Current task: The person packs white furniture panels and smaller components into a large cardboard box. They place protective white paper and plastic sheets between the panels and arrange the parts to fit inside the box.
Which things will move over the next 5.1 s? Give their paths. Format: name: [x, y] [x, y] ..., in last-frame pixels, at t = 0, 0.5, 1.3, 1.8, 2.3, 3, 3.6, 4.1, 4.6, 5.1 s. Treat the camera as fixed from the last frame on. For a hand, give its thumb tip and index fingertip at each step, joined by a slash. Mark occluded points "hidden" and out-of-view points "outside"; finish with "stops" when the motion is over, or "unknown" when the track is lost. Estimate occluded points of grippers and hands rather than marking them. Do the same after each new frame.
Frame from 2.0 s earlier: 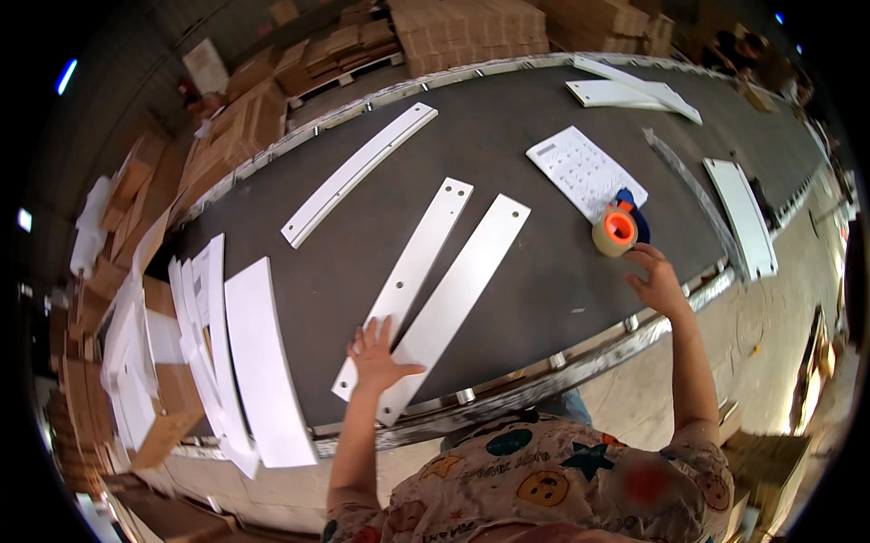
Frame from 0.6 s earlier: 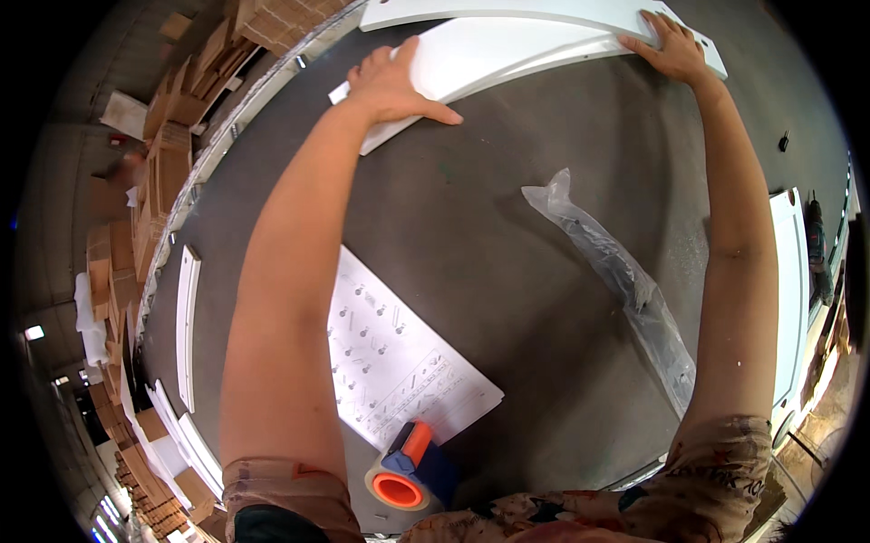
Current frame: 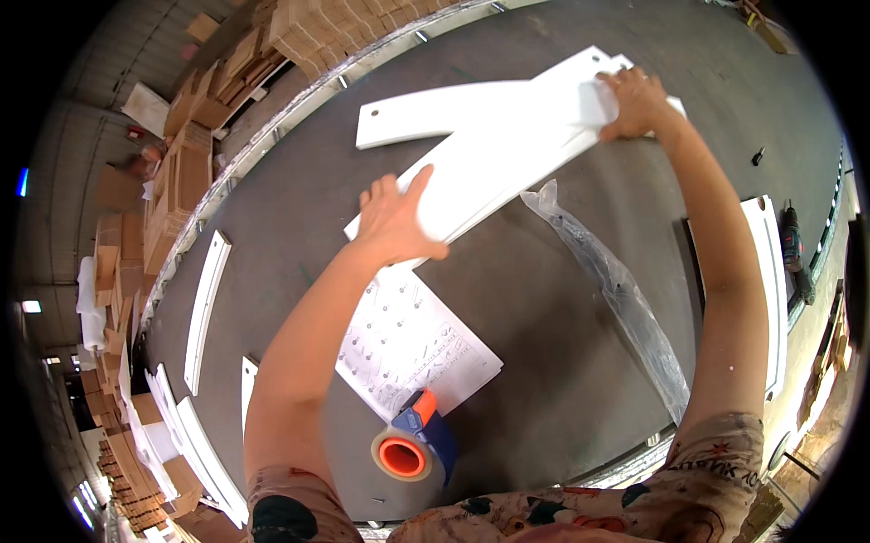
white panel with a hole at each end: [523, 105] [507, 205] [512, 384] outside outside outside outside outside outside [175, 512]
plain white panel: [487, 152] [414, 251] [413, 452] outside outside outside outside outside outside [166, 519]
white panel with an edge hole: [507, 182] [447, 271] [457, 457] outside outside outside outside outside outside [156, 517]
left hand: [438, 250]/[425, 171] [395, 322]/[377, 228] [471, 460]/[416, 398] outside/[323, 526] outside outside outside outside outside/[180, 539] [167, 517]/[166, 502]
right hand: [602, 135]/[601, 79] [538, 247]/[587, 180] [556, 344]/[515, 316] outside/[329, 530] outside outside outside outside outside/[185, 534] [165, 521]/[160, 507]

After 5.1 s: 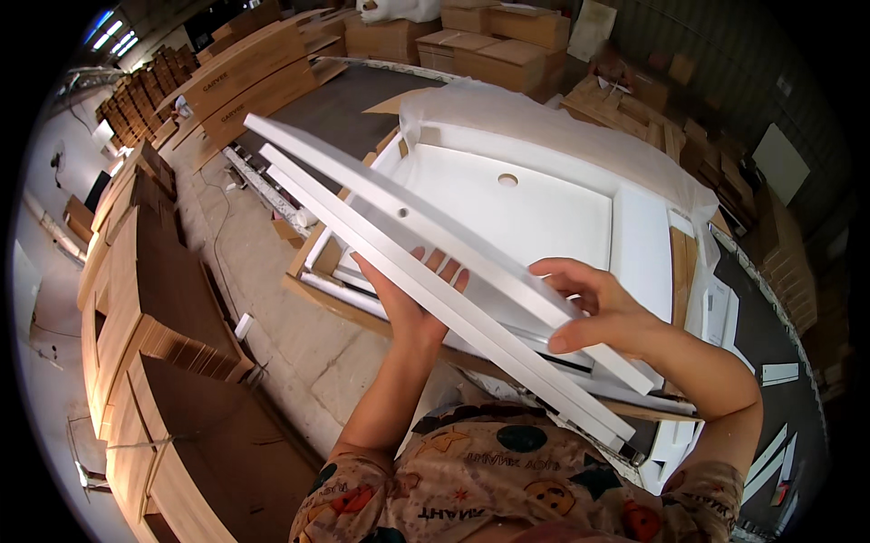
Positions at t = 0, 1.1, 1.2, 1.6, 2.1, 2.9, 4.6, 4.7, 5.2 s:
white panel with a hole at each end: [435, 304] [406, 257] [408, 252] [406, 259] [424, 292] [427, 255] [487, 246] [490, 242] [521, 268]
plain white panel: [443, 293] [412, 253] [413, 252] [417, 247] [417, 263] [486, 217] [498, 212] stops
white panel with an edge hole: [438, 227] [500, 177] [504, 179] [510, 174] stops
left hand: [354, 252]/[414, 241] [345, 227]/[375, 222] [344, 228]/[374, 222] [341, 232]/[374, 219] [345, 221]/[375, 212] [399, 240]/[400, 242] [427, 255]/[434, 221] [428, 251]/[438, 218] [418, 248]/[427, 214]
right hand: [555, 349]/[533, 275] [572, 221]/[565, 184] [567, 218]/[566, 187] [545, 209]/[556, 192] [465, 288]/[447, 267] [537, 268]/[525, 222] [532, 284]/[538, 255] [535, 283]/[543, 254] [601, 292]/[611, 264]

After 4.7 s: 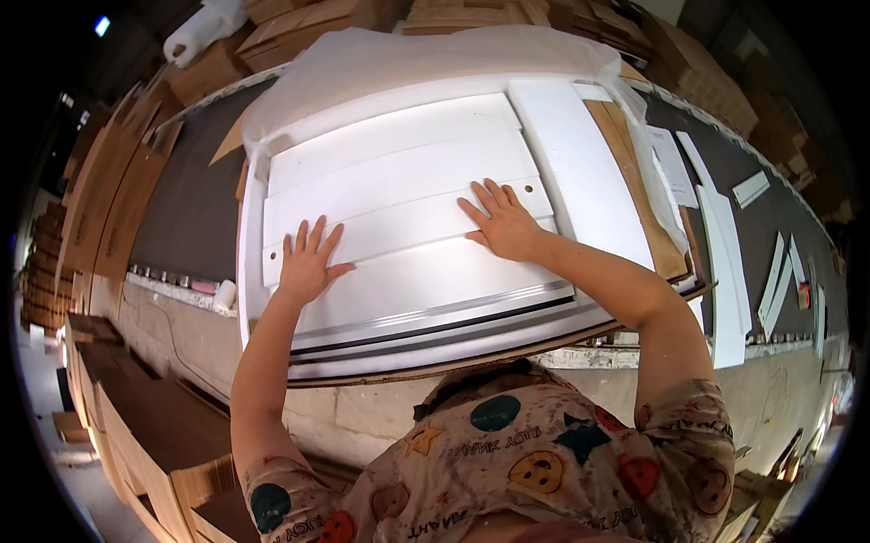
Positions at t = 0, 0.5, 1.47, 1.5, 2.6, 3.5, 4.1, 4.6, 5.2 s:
white panel with a hole at each end: [401, 225] [385, 236] stops
narrow white panel with a center hole: [772, 281] [772, 281] [778, 276] [777, 274] [777, 289] [778, 320] [612, 256] [416, 288] [402, 271]
long white panel with corner holes: [780, 295] [780, 295] [780, 295] [780, 295] [781, 302] [787, 323] [633, 318] [430, 325] [406, 296]
left hand: [348, 267]/[338, 228] [337, 267]/[326, 230] [585, 288]/[566, 280] [585, 284]/[567, 275] [599, 303]/[562, 321] [581, 295]/[555, 293] [598, 381]/[594, 379] [404, 403]/[397, 401] [344, 320]/[342, 267]
right hand: [471, 235]/[463, 201] [548, 223]/[545, 187] [755, 299]/[760, 302] [755, 294]/[761, 298] [754, 305]/[769, 308] [770, 374]/[780, 352] [711, 349]/[689, 274] [533, 285]/[476, 242] [503, 267]/[471, 230]

